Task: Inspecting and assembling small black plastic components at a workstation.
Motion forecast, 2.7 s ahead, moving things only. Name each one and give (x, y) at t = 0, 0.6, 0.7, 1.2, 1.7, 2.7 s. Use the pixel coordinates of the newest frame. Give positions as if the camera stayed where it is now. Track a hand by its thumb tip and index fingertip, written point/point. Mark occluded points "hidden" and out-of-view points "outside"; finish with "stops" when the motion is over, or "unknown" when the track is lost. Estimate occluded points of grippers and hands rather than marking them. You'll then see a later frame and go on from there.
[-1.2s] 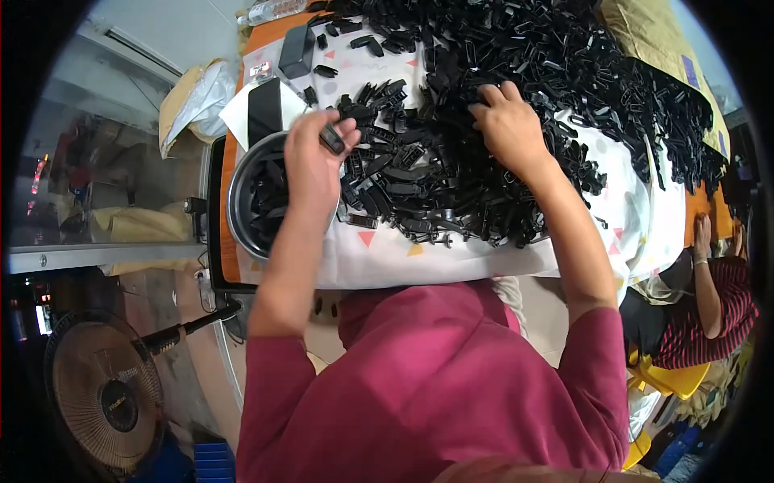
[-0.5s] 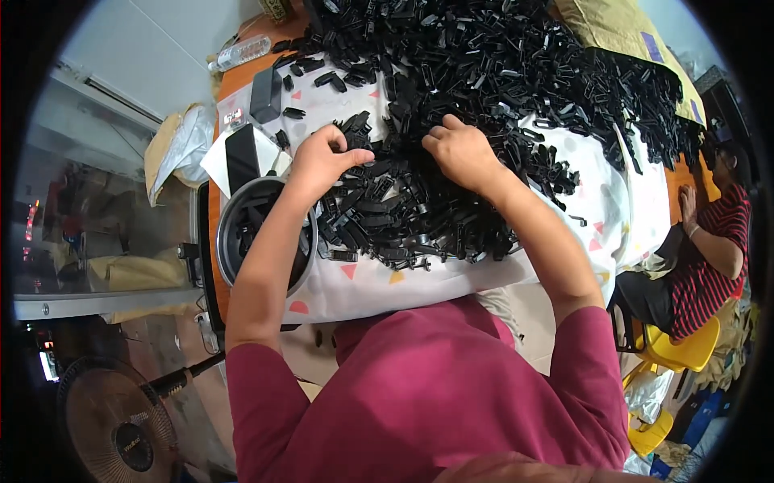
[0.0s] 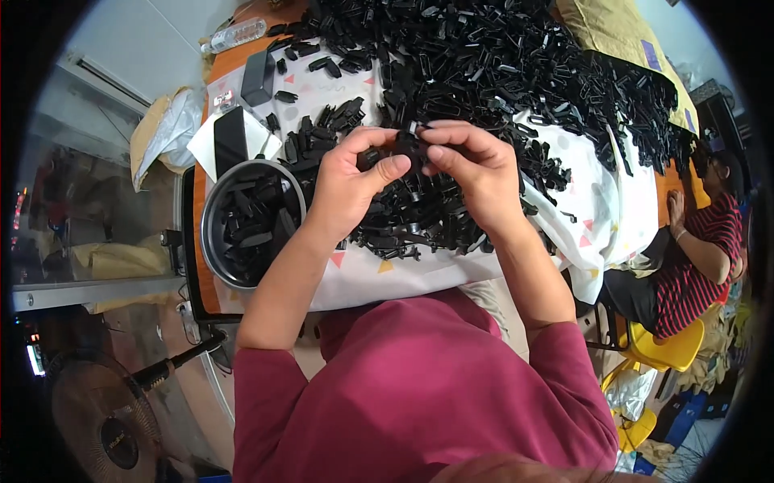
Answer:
black plastic clip: (405, 147) (412, 169) (411, 175) (249, 206) hidden hidden
black plastic clip: hidden hidden hidden hidden (325, 142) (411, 178)
left hand: (404, 161)/(401, 139) (419, 177)/(421, 154) (418, 178)/(418, 156) (266, 200)/(254, 192) (325, 159)/(324, 142) (396, 178)/(401, 155)
right hand: (434, 153)/(425, 131) (441, 187)/(432, 158) (435, 191)/(438, 157) (448, 120)/(451, 104) (446, 140)/(445, 121) (415, 196)/(420, 159)

